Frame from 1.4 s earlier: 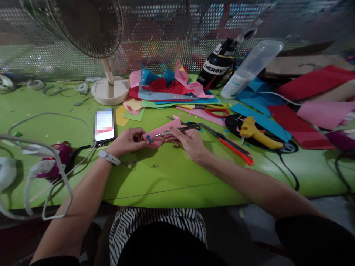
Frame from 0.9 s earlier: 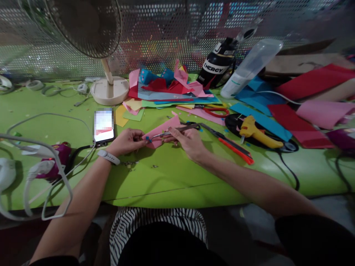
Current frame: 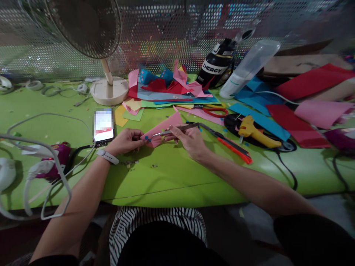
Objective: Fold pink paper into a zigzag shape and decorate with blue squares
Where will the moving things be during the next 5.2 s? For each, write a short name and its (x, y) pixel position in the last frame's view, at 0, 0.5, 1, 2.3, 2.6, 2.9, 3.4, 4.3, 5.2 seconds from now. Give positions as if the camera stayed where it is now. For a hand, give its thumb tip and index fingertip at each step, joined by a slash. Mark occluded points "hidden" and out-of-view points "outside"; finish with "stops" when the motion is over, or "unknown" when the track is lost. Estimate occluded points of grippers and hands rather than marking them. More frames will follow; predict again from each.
pink zigzag paper strip: (163, 129) (159, 138) (158, 142) (162, 135) (162, 135) (162, 133) (162, 132) (151, 124) (151, 117)
metal tweezers: (176, 130) (174, 127) (171, 132) (181, 125) (178, 123) (181, 123) (180, 122) (168, 101) (190, 129)
left hand: (149, 142)/(148, 144) (150, 148)/(146, 147) (150, 147)/(147, 148) (154, 138)/(146, 118) (153, 138)/(146, 117) (147, 131)/(139, 115) (146, 130)/(141, 122) (136, 122)/(135, 118) (136, 122)/(135, 123)
right hand: (170, 128)/(165, 131) (168, 133)/(159, 125) (164, 137)/(157, 131) (170, 132)/(165, 124) (170, 131)/(165, 123) (172, 129)/(167, 121) (171, 128)/(165, 121) (160, 118)/(151, 118) (182, 145)/(168, 145)

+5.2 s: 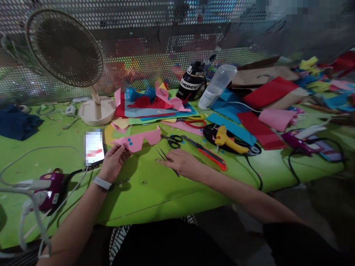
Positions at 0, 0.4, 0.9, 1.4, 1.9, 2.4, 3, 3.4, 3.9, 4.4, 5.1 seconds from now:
metal tweezers: (167, 161) (159, 169) stops
yellow hot glue gun: (226, 140) (226, 140) (224, 138) (223, 137) (184, 138) (162, 154) (159, 153) (158, 152) (157, 153) (156, 153) (185, 138)
right hand: (169, 161)/(158, 162) (175, 162)/(163, 160) (227, 145)/(227, 139) (223, 141)/(228, 136) (175, 146)/(176, 146) (152, 162)/(154, 163) (149, 162)/(154, 163) (147, 161)/(153, 163) (147, 161)/(153, 163) (146, 161)/(152, 162) (176, 144)/(182, 141)

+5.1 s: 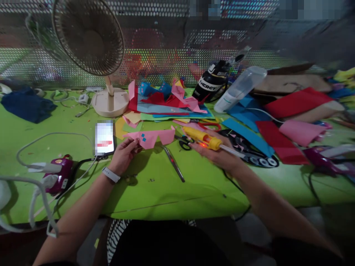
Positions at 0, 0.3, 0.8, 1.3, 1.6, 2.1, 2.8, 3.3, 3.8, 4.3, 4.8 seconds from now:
metal tweezers: (174, 163) (174, 163) (174, 163) (178, 154) (194, 144) (194, 143) (218, 140) (218, 145) (218, 145) (193, 144) (165, 148)
yellow hot glue gun: (204, 139) (248, 137) (246, 142) (248, 144) stops
small blue paper square: hidden hidden hidden hidden hidden hidden hidden hidden (196, 141) (165, 143) (144, 147)
left hand: (139, 141)/(138, 141) (140, 139)/(138, 140) (139, 139)/(137, 139) (134, 136)/(131, 137) (134, 136)/(131, 137) (134, 136)/(131, 138) (134, 137)/(131, 137) (135, 136)/(132, 137) (136, 136)/(133, 137) (136, 137)/(135, 139) (138, 140)/(137, 142)
right hand: (192, 144)/(197, 141) (237, 141)/(250, 142) (234, 146)/(237, 146) (181, 161)/(184, 161) (199, 143)/(197, 138) (184, 146)/(183, 147) (212, 140)/(209, 141) (212, 144)/(210, 144) (212, 144)/(210, 144) (187, 144)/(182, 143) (160, 150)/(154, 149)

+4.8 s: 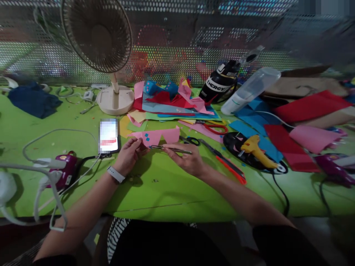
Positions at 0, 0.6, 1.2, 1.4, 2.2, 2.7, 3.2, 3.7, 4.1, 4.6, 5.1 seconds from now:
pink zigzag paper strip: (157, 136) (159, 137) (159, 138) (159, 138) (159, 138) (158, 140) (159, 141) (160, 142) stops
metal tweezers: (172, 149) (172, 150) (173, 142) (174, 142) (174, 142) (175, 147) (171, 157) (174, 154) (178, 148) (179, 147) (177, 149)
small blue paper square: (150, 147) (149, 147) (151, 148) (151, 148) (151, 148) (153, 160) (153, 160) (152, 156) (153, 150) stops
left hand: (143, 140)/(141, 141) (148, 148)/(143, 138) (148, 148)/(144, 138) (148, 148)/(144, 138) (147, 145)/(144, 138) (147, 143)/(144, 142) (146, 143)/(143, 142) (148, 145)/(145, 141) (150, 147)/(146, 141) (151, 148)/(152, 148) (153, 151)/(153, 152)
right hand: (166, 151)/(159, 149) (166, 153)/(160, 150) (168, 142)/(167, 143) (169, 142)/(168, 141) (169, 142)/(169, 141) (166, 149)/(166, 150) (164, 161)/(159, 160) (167, 155)/(162, 156) (173, 149)/(168, 149) stops

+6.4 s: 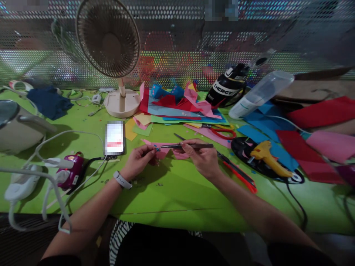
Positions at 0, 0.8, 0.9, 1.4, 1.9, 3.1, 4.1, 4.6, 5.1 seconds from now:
pink zigzag paper strip: (168, 149) (167, 150) (167, 150) (167, 147) (167, 143) (169, 142) stops
metal tweezers: (186, 146) (186, 147) (187, 146) (183, 144) (180, 144) (179, 154) (178, 155) (186, 143) (188, 144)
small blue paper square: (158, 150) (158, 150) (158, 149) (157, 150) (156, 151) (156, 162) (156, 161) (160, 147) (161, 148)
left hand: (158, 151)/(159, 153) (152, 147)/(154, 147) (148, 144)/(148, 146) (151, 150)/(154, 154) (150, 148)/(154, 148) (153, 146)/(151, 149) (151, 147)/(151, 148) (152, 148)/(156, 148) (157, 146)/(158, 149)
right hand: (182, 148)/(180, 146) (183, 147)/(181, 144) (183, 147)/(182, 144) (181, 143)/(179, 142) (178, 143)/(177, 143) (174, 155)/(173, 155) (172, 157)/(169, 152) (183, 142)/(182, 139) (182, 144)/(182, 141)

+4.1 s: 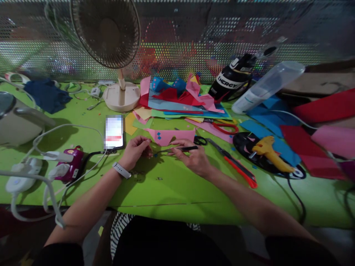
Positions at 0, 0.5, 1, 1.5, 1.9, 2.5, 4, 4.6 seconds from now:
metal tweezers: (177, 149) (186, 137) (188, 138) (190, 138) stops
small blue paper square: (155, 155) (159, 141) stops
left hand: (151, 141)/(150, 143) (152, 142)/(155, 142) (156, 140)/(157, 143) (160, 137)/(157, 141) (159, 138)/(155, 140) (162, 141)/(158, 141) (165, 144)/(160, 142) (164, 144)/(159, 141)
right hand: (172, 151)/(169, 146) (183, 136)/(183, 133) (182, 138)/(182, 135) (185, 136)/(184, 134) (186, 137)/(186, 133) stops

